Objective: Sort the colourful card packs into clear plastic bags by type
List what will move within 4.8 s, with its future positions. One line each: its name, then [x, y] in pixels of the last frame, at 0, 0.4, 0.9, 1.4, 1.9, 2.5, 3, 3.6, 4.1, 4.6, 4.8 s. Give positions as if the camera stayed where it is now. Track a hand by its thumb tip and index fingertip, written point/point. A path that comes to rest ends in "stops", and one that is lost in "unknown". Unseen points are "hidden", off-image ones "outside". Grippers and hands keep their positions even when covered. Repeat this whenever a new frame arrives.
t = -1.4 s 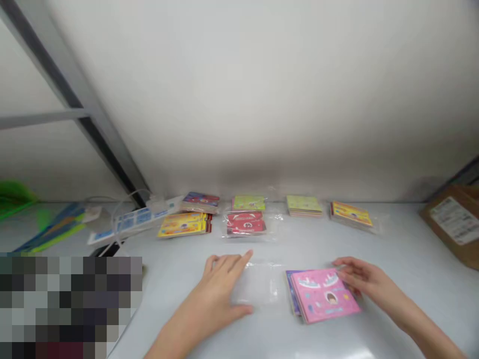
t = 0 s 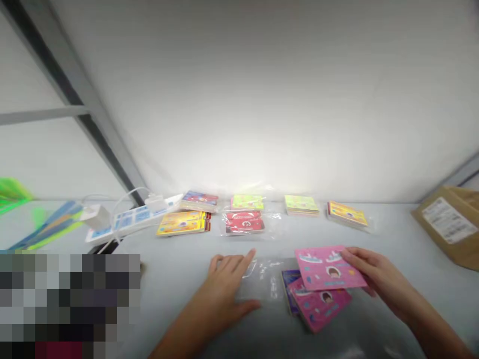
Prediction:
clear plastic bag: [260, 281] [262, 277] [266, 267] [250, 256] [255, 261] [257, 265] [262, 274] [264, 274] [259, 257] [256, 259] [256, 262]
pink card pack: [330, 268] [284, 270] [264, 267] [245, 259] [249, 263] [248, 267] [253, 276] [249, 277] [240, 265] hidden hidden
pink card pack: [322, 304] [322, 304] [322, 304] [319, 296] [317, 280] [329, 285] [309, 272] [279, 273] [267, 252] [251, 261] [251, 264]
pink card pack: hidden hidden hidden hidden hidden [328, 279] [328, 279] [328, 279] [328, 279] [329, 266] [344, 272]
left hand: [256, 305]/[258, 253] [260, 300]/[259, 249] [259, 290]/[255, 242] [253, 274]/[236, 231] [256, 277]/[248, 234] [257, 283]/[251, 237] [262, 297]/[261, 244] [263, 296]/[262, 245] [256, 275]/[238, 231] [256, 273]/[246, 234] [256, 275]/[249, 237]
right hand: [340, 254]/[337, 263] [298, 254]/[288, 257] [302, 253]/[292, 249] [323, 275]/[320, 272] [323, 262]/[317, 254] [342, 263]/[337, 263] [319, 250]/[314, 255] [311, 270]/[294, 257] [323, 251]/[317, 242] [324, 252]/[325, 255] [332, 250]/[334, 257]

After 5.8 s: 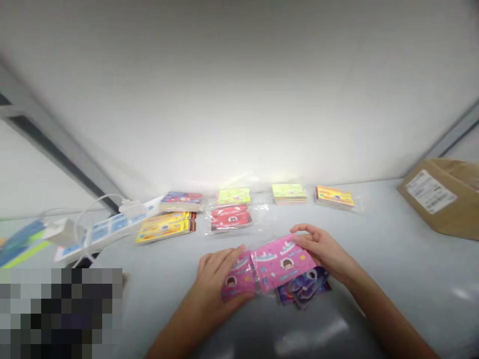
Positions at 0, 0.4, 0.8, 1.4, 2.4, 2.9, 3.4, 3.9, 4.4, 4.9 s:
pink card pack: [283, 261] [258, 268] [256, 271] [255, 270] [260, 266] [249, 277] [243, 272] [243, 271] [240, 267] [239, 268]
purple card pack: [308, 284] [308, 284] [306, 274] [304, 278] [304, 278] [304, 278] [304, 278] [301, 268] [294, 259] [316, 233]
left hand: [248, 290]/[245, 248] [248, 292]/[245, 249] [247, 299]/[245, 248] [235, 295]/[240, 253] [241, 293]/[244, 250] [247, 297]/[249, 251] [243, 289]/[241, 246] [243, 289]/[240, 246] [240, 287]/[237, 245] [239, 287]/[236, 243]
right hand: [294, 238]/[291, 235] [285, 254]/[279, 260] [297, 239]/[290, 241] [286, 261]/[274, 258] [281, 261]/[271, 243] [282, 279]/[264, 263] [298, 241]/[292, 234] [303, 251]/[304, 249] [303, 240]/[299, 238] [319, 219]/[316, 213]

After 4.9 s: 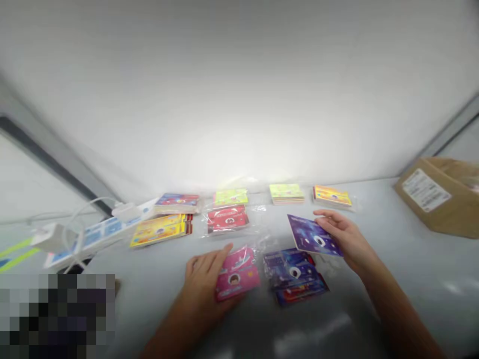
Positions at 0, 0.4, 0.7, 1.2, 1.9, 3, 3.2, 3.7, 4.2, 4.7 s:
clear plastic bag: [242, 271] [246, 276] [247, 280] [246, 277] [248, 275] [244, 275] [245, 275] [248, 278] [244, 271] [244, 268]
pink card pack: [237, 274] [241, 279] [244, 282] [234, 282] hidden hidden hidden hidden hidden hidden
purple card pack: [315, 236] [304, 257] [291, 260] [271, 268] [242, 276] [235, 276] [237, 277] hidden hidden hidden
purple card pack: [291, 268] [291, 268] [291, 268] [291, 268] [291, 268] [298, 260] [286, 259] [245, 279] [242, 273] [241, 270]
red and blue card pack: [301, 290] [301, 290] [301, 290] [301, 290] [301, 290] [301, 290] [301, 290] [301, 290] [301, 290] [299, 278]
left hand: [237, 291]/[234, 247] [243, 298]/[240, 250] [245, 305]/[245, 254] [243, 298]/[239, 250] [230, 293]/[237, 246] [235, 290]/[237, 248] [240, 294]/[239, 248] [240, 299]/[240, 250] [237, 291]/[234, 245] [237, 288]/[233, 243]
right hand: [318, 220]/[314, 214] [302, 233]/[299, 228] [294, 238]/[289, 232] [288, 234]/[288, 230] [296, 238]/[291, 232] [301, 232]/[302, 237] [292, 236]/[293, 237] [272, 266]/[267, 273] [305, 261]/[300, 257] [303, 255]/[305, 257]

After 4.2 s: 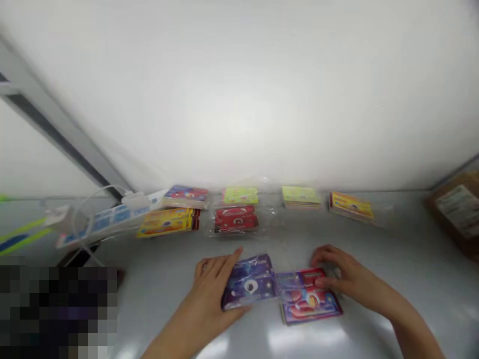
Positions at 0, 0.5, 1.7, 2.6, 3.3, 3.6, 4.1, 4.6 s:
red and blue card pack: [309, 295] [309, 293] [307, 276] [316, 264] [310, 270] [311, 271] [291, 274] [260, 286]
left hand: [242, 301]/[243, 251] [243, 298]/[242, 249] [246, 309]/[251, 254] [248, 302]/[246, 248] [249, 302]/[246, 248] [249, 304]/[246, 250] [249, 304]/[247, 251] [245, 317]/[247, 252]
right hand: [320, 278]/[314, 272] [318, 270]/[319, 272] [313, 244]/[312, 245] [331, 236]/[329, 236] [321, 242]/[319, 241] [322, 243]/[320, 242] [310, 245]/[313, 249] [293, 270]/[281, 264]

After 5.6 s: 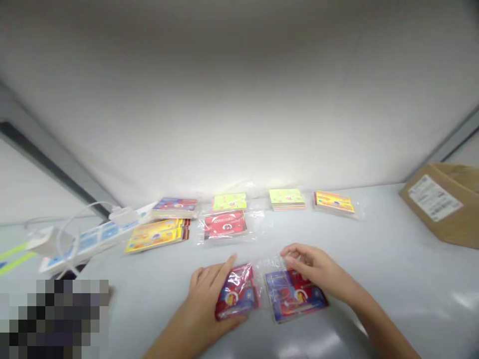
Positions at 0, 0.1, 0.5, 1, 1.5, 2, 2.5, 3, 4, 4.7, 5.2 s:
clear plastic bag: [244, 288] [244, 287] [242, 286] [235, 274] [241, 285] [242, 288] [244, 286] [243, 285] [245, 289] [243, 283] [245, 289]
red and blue card pack: [237, 292] [236, 291] [234, 289] [227, 278] [235, 287] [236, 291] [231, 292] hidden hidden hidden hidden
red and blue card pack: [296, 293] [296, 293] [297, 288] [315, 285] [300, 269] [287, 277] [267, 277] [256, 280] [242, 290] [239, 285] [242, 291]
green card pack: hidden hidden [298, 301] [298, 301] [298, 301] [298, 301] [298, 301] [298, 301] [296, 291] [307, 262] [298, 276]
left hand: [236, 312]/[237, 256] [236, 310]/[235, 255] [235, 308]/[233, 254] [228, 293]/[221, 246] [237, 310]/[233, 254] [238, 317]/[238, 259] [239, 312]/[235, 256] [237, 308]/[233, 255] [239, 311]/[237, 258] [235, 303]/[232, 255] [239, 314]/[236, 258]
right hand: [287, 261]/[281, 260] [291, 267]/[286, 258] [299, 271]/[301, 268] [307, 247]/[314, 253] [300, 246]/[302, 249] [288, 250]/[288, 255] [285, 256]/[278, 247] [283, 255]/[278, 254] [300, 274]/[296, 271] [308, 238]/[310, 243] [293, 248]/[296, 253]

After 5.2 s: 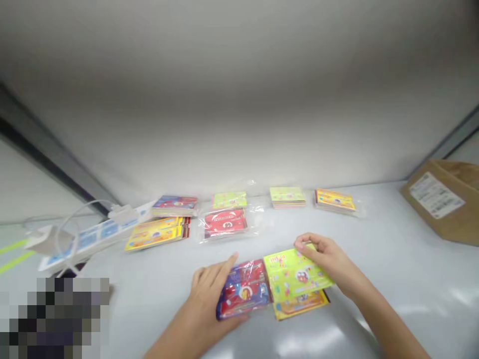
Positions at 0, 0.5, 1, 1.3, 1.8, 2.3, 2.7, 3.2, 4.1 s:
red and blue card pack: [243, 289] [244, 289] [241, 289] [240, 288] [234, 291] [225, 297] hidden hidden hidden
green card pack: [299, 273] [301, 277] [290, 279] [289, 281] [279, 283] [262, 281] [249, 292] [243, 295] [241, 289]
right hand: [293, 245]/[296, 250] [295, 246]/[298, 253] [285, 252]/[282, 255] [285, 256]/[281, 254] [284, 261]/[279, 248] [287, 264]/[281, 262] [281, 281]/[268, 271] [278, 299]/[258, 285] [295, 260]/[285, 251]

